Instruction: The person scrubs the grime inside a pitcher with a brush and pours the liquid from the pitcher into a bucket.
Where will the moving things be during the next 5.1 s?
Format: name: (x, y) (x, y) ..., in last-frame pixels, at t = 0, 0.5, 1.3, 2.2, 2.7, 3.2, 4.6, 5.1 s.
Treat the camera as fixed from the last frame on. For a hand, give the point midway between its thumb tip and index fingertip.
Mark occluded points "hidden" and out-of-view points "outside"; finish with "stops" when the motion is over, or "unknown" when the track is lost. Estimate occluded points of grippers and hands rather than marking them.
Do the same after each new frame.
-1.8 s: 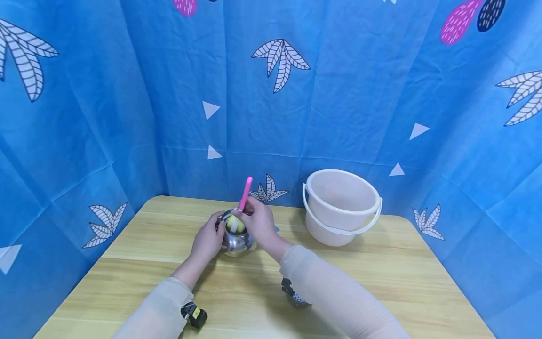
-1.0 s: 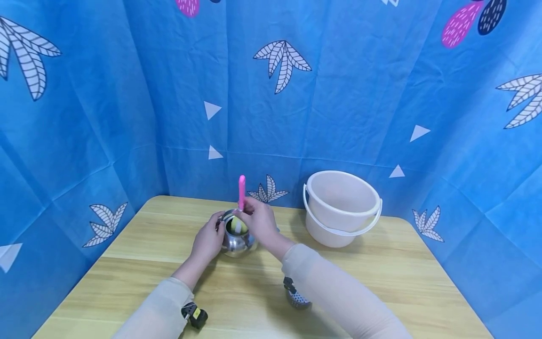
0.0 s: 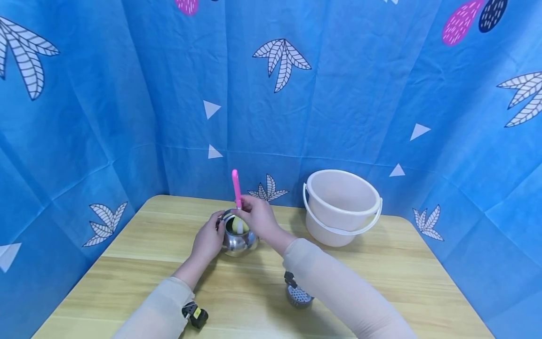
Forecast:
yellow sponge brush with pink handle: (239, 205) (239, 203) (240, 202) (241, 204) (242, 204) (243, 205) (251, 201) (253, 201)
right hand: (230, 211) (229, 210) (229, 208) (230, 207) (231, 209) (232, 209) (238, 204) (241, 203)

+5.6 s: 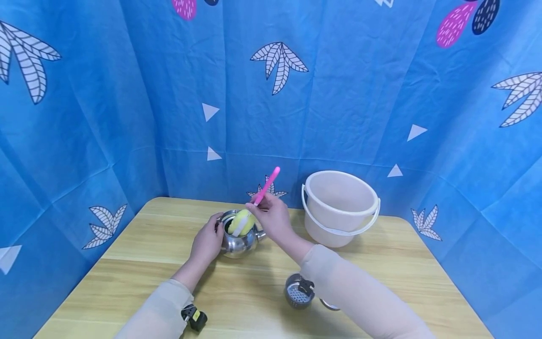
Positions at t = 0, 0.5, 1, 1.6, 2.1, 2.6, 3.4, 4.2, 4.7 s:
yellow sponge brush with pink handle: (256, 202) (259, 202) (262, 202) (269, 202) (278, 202) (291, 204) (320, 211) (353, 218) (374, 220)
right hand: (244, 204) (248, 202) (251, 203) (258, 202) (266, 200) (279, 203) (305, 210) (338, 216) (358, 217)

